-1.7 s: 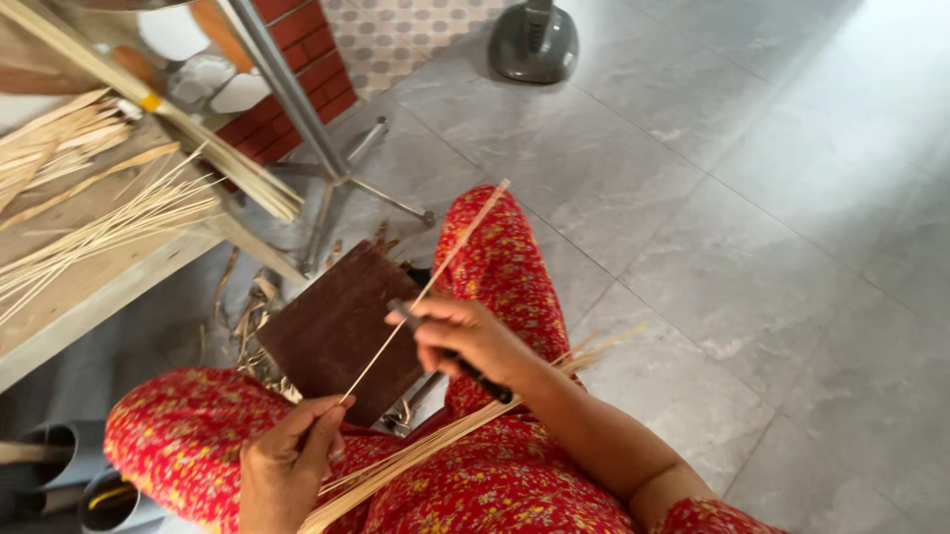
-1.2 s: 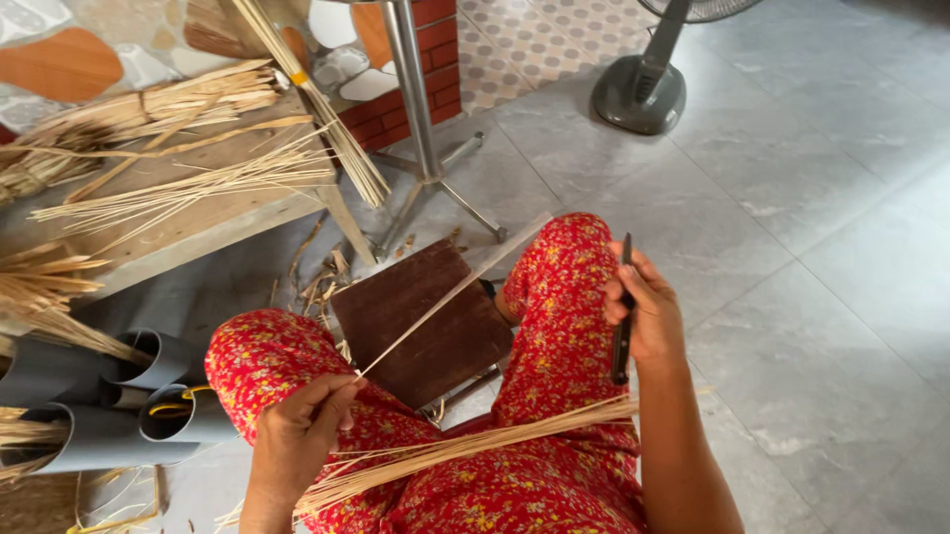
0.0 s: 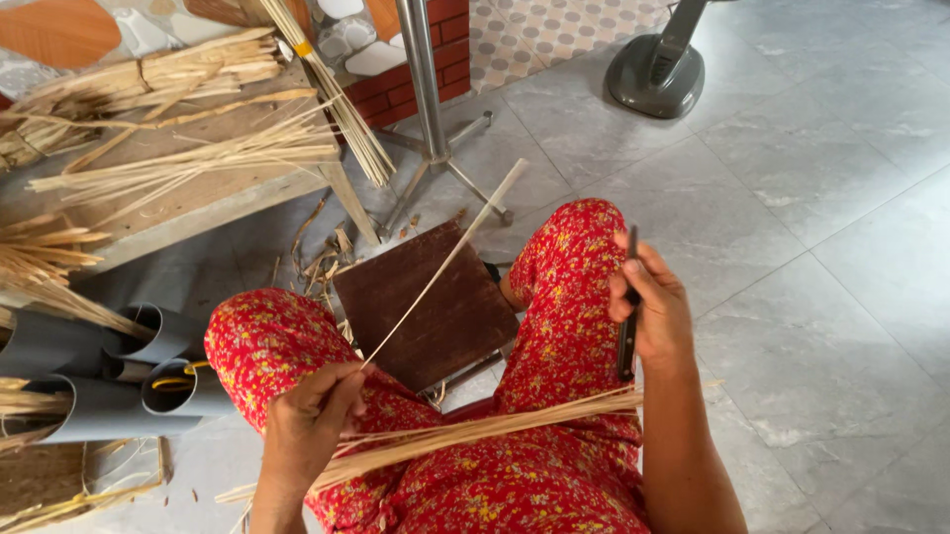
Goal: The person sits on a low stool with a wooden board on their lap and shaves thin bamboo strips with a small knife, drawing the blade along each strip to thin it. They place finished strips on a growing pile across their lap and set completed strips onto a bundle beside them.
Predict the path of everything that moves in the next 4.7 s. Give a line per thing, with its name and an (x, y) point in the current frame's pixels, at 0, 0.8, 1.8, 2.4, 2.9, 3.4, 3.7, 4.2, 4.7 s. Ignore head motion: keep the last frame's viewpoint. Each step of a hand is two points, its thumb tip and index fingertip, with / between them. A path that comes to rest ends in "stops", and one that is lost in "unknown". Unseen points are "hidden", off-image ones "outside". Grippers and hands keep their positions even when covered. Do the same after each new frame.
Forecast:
small black-handled knife: (629, 303) (451, 294) (550, 321) (552, 337) (578, 340) (481, 467) (470, 488) (567, 459) outside
thin bamboo strip: (442, 264) (455, 228) (425, 302) (427, 352) (448, 361) (474, 358) (497, 383) (469, 474) (489, 452)
left hand: (356, 379)/(367, 367) (347, 333)/(364, 336) (306, 404)/(320, 399) (308, 441)/(324, 427) (318, 454)/(333, 440) (364, 477)/(373, 465) (386, 503)/(396, 496) outside outside
right hand: (628, 263)/(620, 237) (433, 272)/(415, 261) (539, 296)/(541, 248) (530, 311)/(531, 263) (564, 311)/(559, 277) (459, 451)/(439, 403) (442, 465)/(420, 443) (556, 426)/(546, 398) (509, 524)/(487, 480)

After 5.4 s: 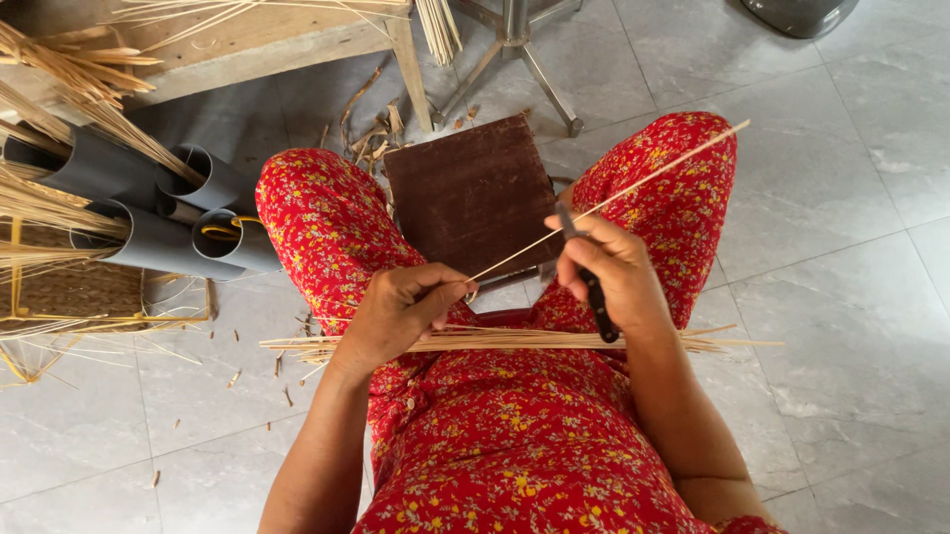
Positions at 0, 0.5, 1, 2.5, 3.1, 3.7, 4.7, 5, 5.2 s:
small black-handled knife: (586, 273) (692, 248) (545, 316) (540, 326) (550, 323) (651, 264) (561, 351) (586, 342) (621, 322)
thin bamboo strip: (607, 202) (530, 206) (658, 195) (645, 187) (633, 211) (590, 237) (667, 229) (649, 239) (639, 257)
left hand: (460, 287)/(471, 289) (400, 290)/(415, 289) (486, 291)/(496, 291) (490, 299)/(499, 293) (482, 311)/(492, 308) (448, 303)/(461, 300) (507, 331)/(515, 328) (504, 336)/(513, 333) (493, 336)/(502, 333)
right hand: (572, 240)/(553, 221) (701, 205)/(698, 177) (519, 293)/(496, 264) (517, 300)/(492, 272) (537, 292)/(511, 276) (650, 229)/(636, 205) (541, 326)/(514, 307) (566, 313)/(541, 290) (609, 289)/(584, 269)

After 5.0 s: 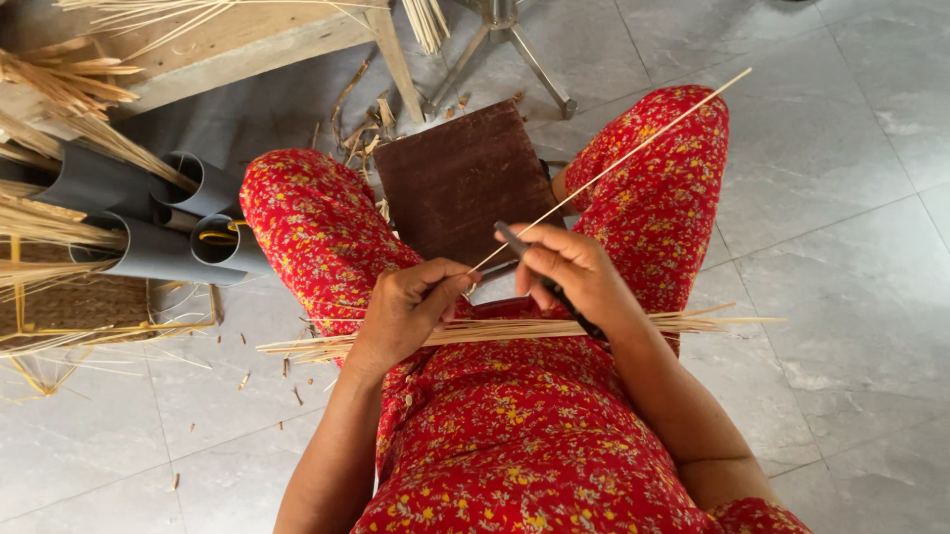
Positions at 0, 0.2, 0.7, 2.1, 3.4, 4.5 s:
small black-handled knife: (551, 283) (585, 261) (700, 214) (656, 246) (568, 295) (559, 307)
thin bamboo strip: (609, 171) (600, 191) (548, 180) (568, 233) (607, 209) (627, 201)
left hand: (465, 280)/(475, 277) (455, 282)/(466, 279) (416, 275)/(430, 273) (431, 299)/(447, 297) (464, 301)/(477, 302) (480, 295)/(488, 296)
right hand: (528, 254)/(503, 234) (571, 227)/(546, 210) (716, 174)/(712, 149) (658, 209)/(644, 186) (549, 262)/(524, 247) (535, 280)/(510, 258)

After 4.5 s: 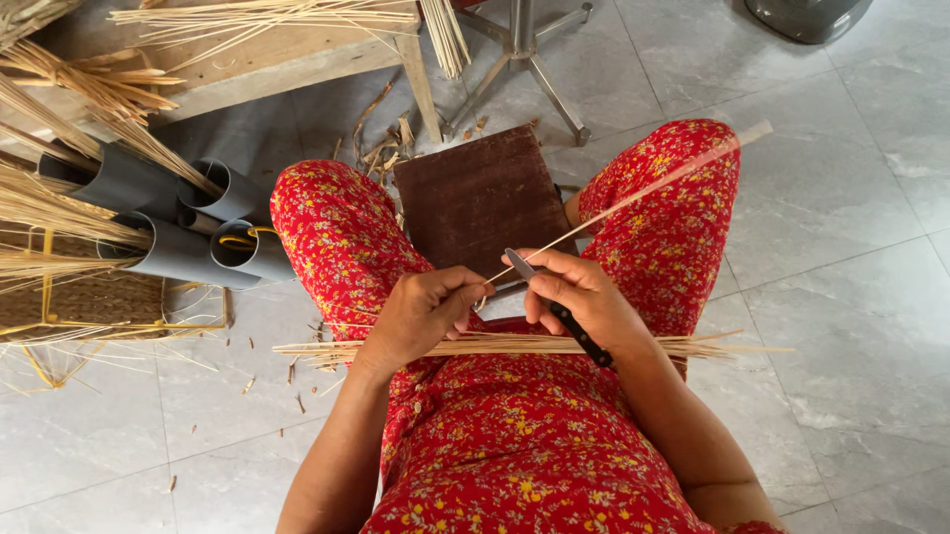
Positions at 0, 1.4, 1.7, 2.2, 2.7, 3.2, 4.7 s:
small black-handled knife: (557, 307) (570, 306) (606, 283) (709, 242) (561, 285) (640, 248) (637, 234)
thin bamboo strip: (626, 205) (617, 219) (601, 233) (543, 207) (604, 198) (560, 233) (537, 224)
left hand: (479, 290)/(488, 292) (502, 300)/(510, 302) (489, 299)/(497, 300) (448, 274)/(457, 274) (494, 279)/(500, 280) (452, 280)/(459, 282) (437, 269)/(447, 271)
right hand: (534, 279)/(511, 257) (554, 282)/(531, 265) (595, 254)/(576, 237) (724, 204)/(722, 181) (542, 261)/(525, 247) (642, 216)/(637, 198) (644, 204)/(644, 187)

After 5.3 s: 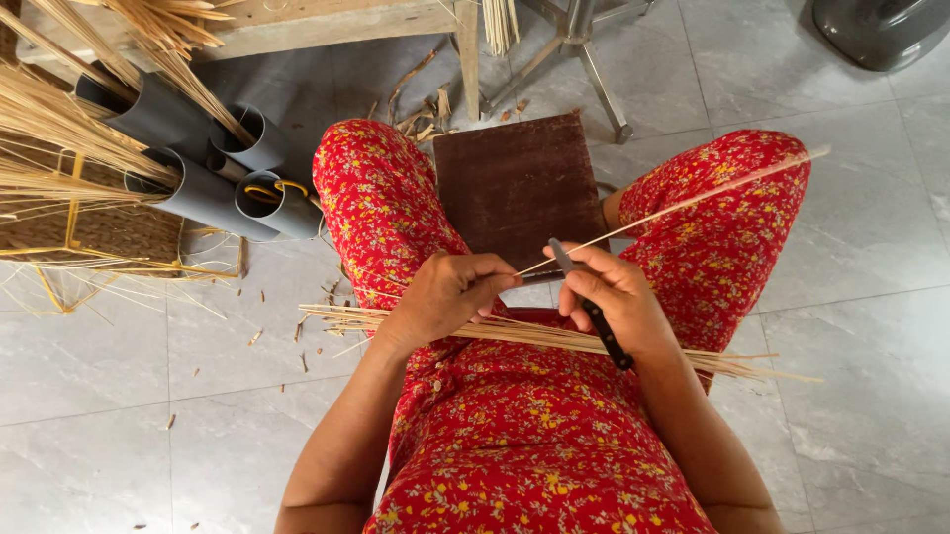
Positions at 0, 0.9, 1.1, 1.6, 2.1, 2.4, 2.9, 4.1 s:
small black-handled knife: (589, 304) (729, 281) (629, 298) (628, 288) (670, 277) (698, 277) (732, 276) (626, 270)
thin bamboo strip: (671, 209) (601, 168) (670, 183) (697, 201) (662, 225) (650, 240) (627, 252) (629, 214)
left hand: (509, 281)/(515, 281) (465, 262)/(475, 261) (521, 269)/(530, 270) (530, 278)/(540, 282) (508, 286)/(519, 287) (499, 291)/(512, 289) (480, 296)/(493, 294) (485, 283)/(497, 285)
right hand: (572, 272)/(553, 248) (734, 242)/(726, 208) (619, 270)/(600, 231) (615, 257)/(590, 234) (662, 246)/(641, 221) (695, 244)/(678, 218) (736, 243)/(724, 217) (619, 239)/(600, 214)

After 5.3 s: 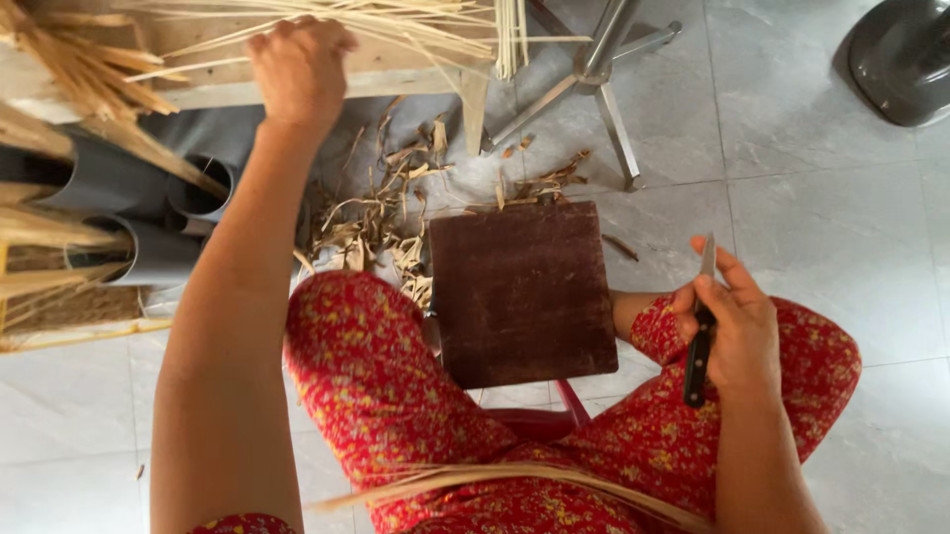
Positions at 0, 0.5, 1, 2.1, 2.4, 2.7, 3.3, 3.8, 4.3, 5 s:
small black-handled knife: (702, 319) (672, 267) (665, 304) outside outside outside outside outside outside outside
right hand: (702, 278)/(694, 246) (666, 229)/(656, 209) (661, 264)/(646, 244) outside/(735, 514) outside outside outside outside outside outside

